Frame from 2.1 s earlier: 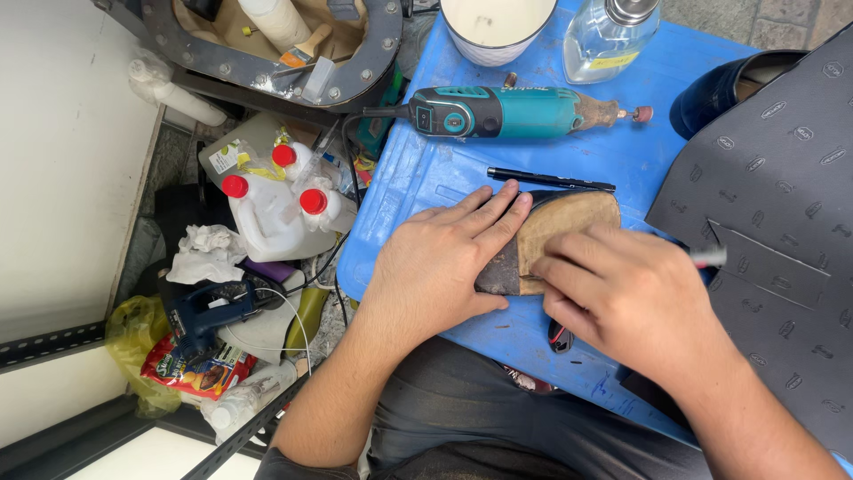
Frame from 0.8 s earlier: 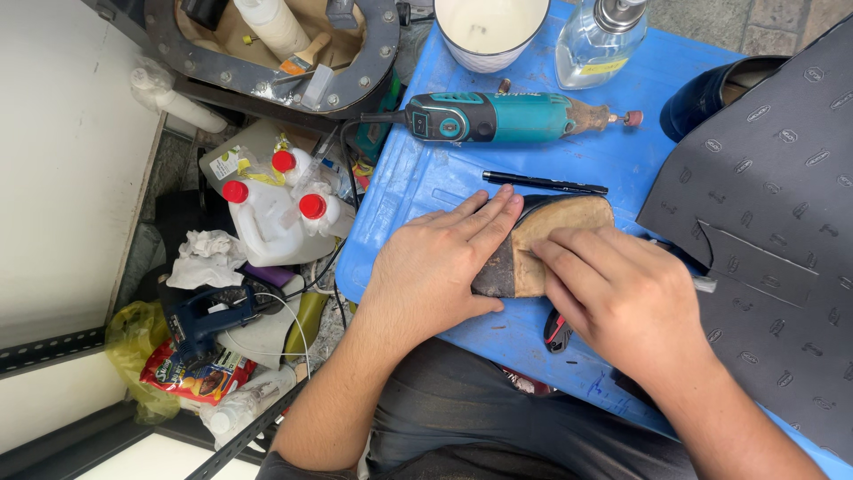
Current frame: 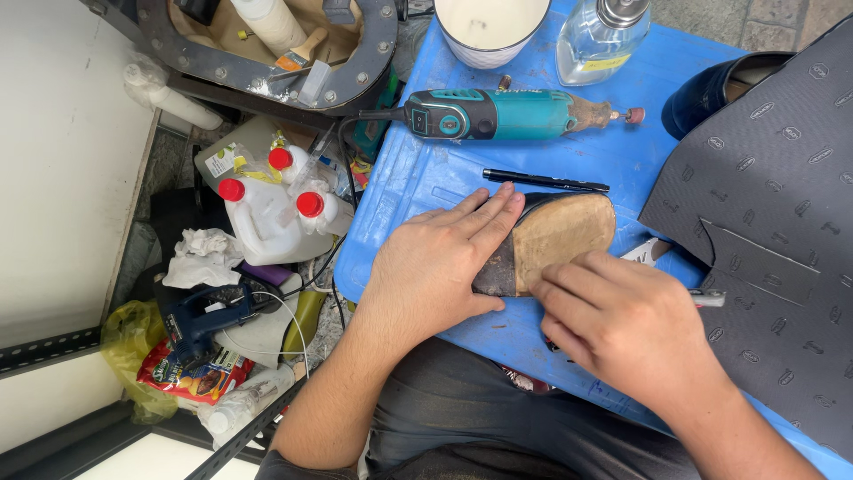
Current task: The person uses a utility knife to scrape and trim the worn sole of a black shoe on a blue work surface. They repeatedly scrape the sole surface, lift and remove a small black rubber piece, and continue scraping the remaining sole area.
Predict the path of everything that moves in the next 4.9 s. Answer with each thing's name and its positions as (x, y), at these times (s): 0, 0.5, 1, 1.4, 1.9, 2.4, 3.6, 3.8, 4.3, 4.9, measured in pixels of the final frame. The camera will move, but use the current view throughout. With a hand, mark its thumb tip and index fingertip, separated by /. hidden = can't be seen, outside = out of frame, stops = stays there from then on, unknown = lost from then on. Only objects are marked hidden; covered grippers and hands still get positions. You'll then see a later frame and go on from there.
slim grey and red utility knife: (626, 295) (632, 291) (637, 285) (616, 297) (613, 265) (619, 271) (532, 369) (531, 367) (536, 355) (525, 355)
right hand: (548, 316)/(543, 289) (552, 310)/(544, 282) (565, 308)/(553, 276) (547, 337)/(535, 308) (549, 292)/(531, 246) (553, 305)/(534, 261) (532, 322)/(500, 319) (532, 320)/(498, 315) (515, 319)/(504, 311) (504, 320)/(502, 313)

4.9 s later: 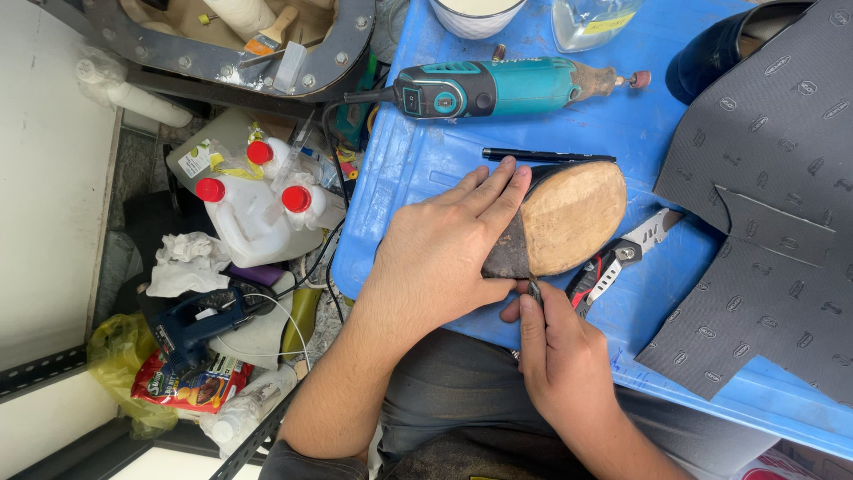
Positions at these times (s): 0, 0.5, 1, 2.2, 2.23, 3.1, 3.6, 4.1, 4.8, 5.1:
slim grey and red utility knife: (546, 336) (545, 335) (545, 336) (584, 346) (579, 353) (550, 347) stops
right hand: (522, 302)/(518, 295) (520, 298)/(526, 294) (522, 299)/(523, 291) (589, 302)/(559, 302) (579, 302)/(548, 303) (539, 293)/(511, 307) (540, 296)/(508, 301) (538, 293)/(505, 301) (536, 292)/(504, 297) (540, 295)/(508, 304)

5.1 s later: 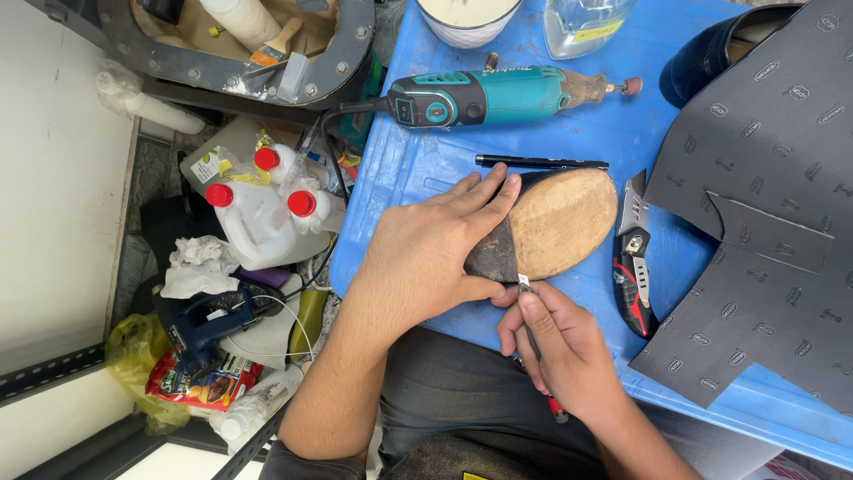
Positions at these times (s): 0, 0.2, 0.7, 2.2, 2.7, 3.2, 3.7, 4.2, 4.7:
slim grey and red utility knife: (540, 348) (537, 346) (540, 350) (579, 331) (577, 337) stops
right hand: (530, 299)/(499, 308) (527, 299)/(498, 304) (536, 301)/(502, 306) (551, 299)/(549, 287) (550, 306)/(534, 284) (549, 303)/(532, 288) (546, 309)/(542, 312) (546, 306)/(538, 303) (553, 312)/(542, 303)

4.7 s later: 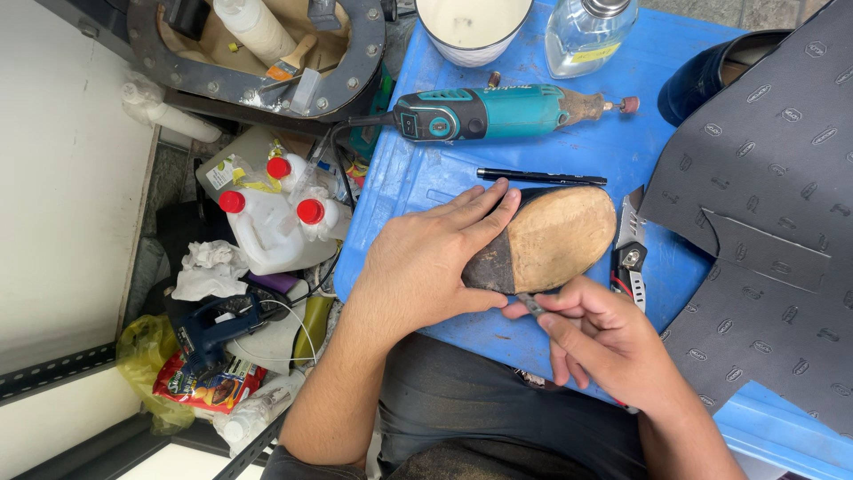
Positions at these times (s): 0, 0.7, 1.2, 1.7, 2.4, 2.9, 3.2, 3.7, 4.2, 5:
black shoe with worn tan sole: (493, 252) (494, 251) (494, 251) (494, 252) (483, 264) (486, 249) (454, 263) (349, 252) (457, 253) (482, 244)
slim grey and red utility knife: (577, 352) (544, 364) (550, 358) (542, 364) (632, 322) (725, 211) (789, 197) (781, 252) (834, 259) (785, 267)
large dark patterned rubber sheet: (797, 212) (797, 212) (797, 212) (797, 212) (797, 212) (797, 212) (797, 212) (797, 212) (825, 227) (821, 234)
left hand: (507, 309)/(513, 188) (500, 307)/(513, 187) (498, 305)/(513, 188) (501, 306)/(513, 188) (498, 242)/(499, 223) (499, 304)/(507, 202) (461, 314)/(487, 188) (383, 288)/(361, 158) (463, 308)/(497, 188) (522, 290)/(524, 207)
right hand: (551, 323)/(540, 314) (530, 330)/(525, 311) (556, 314)/(546, 300) (537, 317)/(530, 304) (625, 304)/(626, 274) (725, 185)/(729, 163) (795, 188)/(851, 104) (690, 236)/(702, 214) (755, 216)/(814, 244) (715, 255)/(788, 258)

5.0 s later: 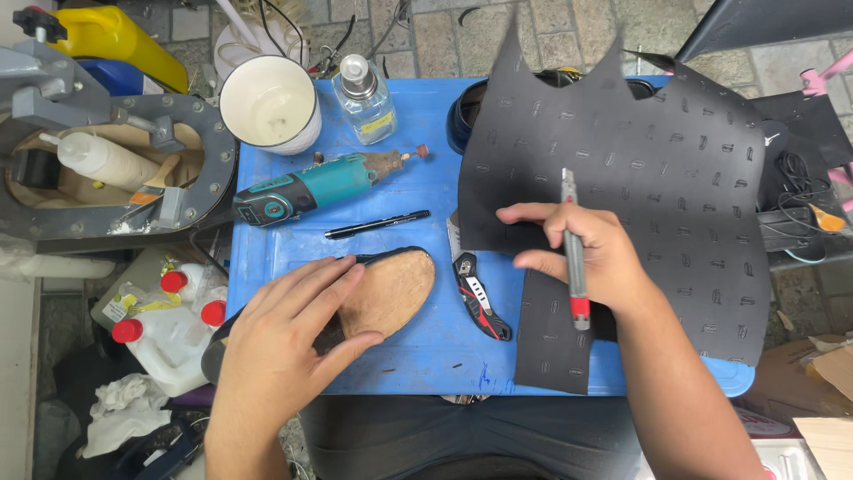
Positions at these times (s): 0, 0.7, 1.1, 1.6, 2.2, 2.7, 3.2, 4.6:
slim grey and red utility knife: (574, 249) (623, 290) (423, 322) (414, 308) (427, 320) (407, 292) (385, 278) (431, 326)
small black rubber strip: (533, 237) (561, 265) (363, 306) (354, 301) (340, 298) (341, 296) (331, 294) (339, 363)
large dark patterned rubber sheet: (620, 207) (599, 191) stops
left hand: (377, 340)/(351, 272) (352, 360)/(323, 302) (366, 361)/(320, 298) (370, 363)/(324, 298) (371, 345)/(334, 291) (372, 344)/(331, 287) (365, 341)/(310, 284) (363, 359)/(243, 328)
right hand: (528, 256)/(574, 242) (562, 274)/(592, 290) (380, 313)/(410, 309) (373, 311)/(405, 302) (381, 318)/(412, 312) (368, 312)/(401, 292) (356, 308)/(380, 271) (393, 331)/(414, 309)

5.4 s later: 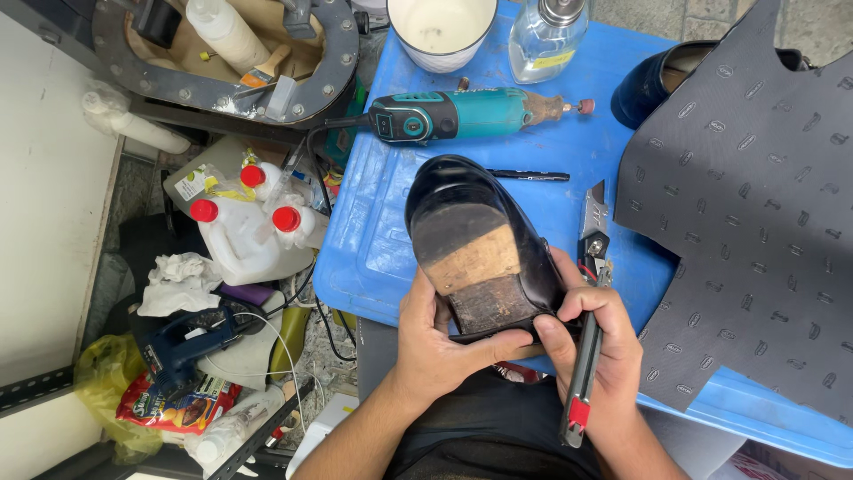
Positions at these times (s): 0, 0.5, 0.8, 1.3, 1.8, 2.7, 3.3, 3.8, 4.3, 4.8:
black shoe with worn tan sole: (482, 261) (487, 261) (492, 260) (495, 252) (498, 249) (483, 248) (493, 246) (494, 251) (473, 256) (473, 260)
slim grey and red utility knife: (588, 356) (588, 351) (586, 349) (587, 338) (592, 332) (580, 317) (587, 320) (585, 336) (578, 334) (578, 342)
small black rubber strip: (517, 336) (519, 333) (523, 330) (520, 326) (517, 323) (510, 315) (513, 316) (512, 326) (511, 324) (511, 331)
left hand: (523, 339)/(478, 246) (522, 329)/(481, 248) (525, 328)/(490, 252) (513, 321)/(490, 242) (498, 325)/(484, 236) (498, 306)/(475, 230) (483, 324)/(467, 227) (487, 329)/(466, 231) (496, 325)/(468, 251) (496, 337)/(471, 266)
right hand: (542, 320)/(565, 315) (542, 316)/(565, 311) (542, 312)/(571, 309) (535, 307)/(574, 304) (531, 305)/(579, 303) (513, 293)/(568, 291) (519, 294)/(576, 292) (517, 309)/(576, 304) (527, 314)/(560, 306) (529, 319)/(560, 310)

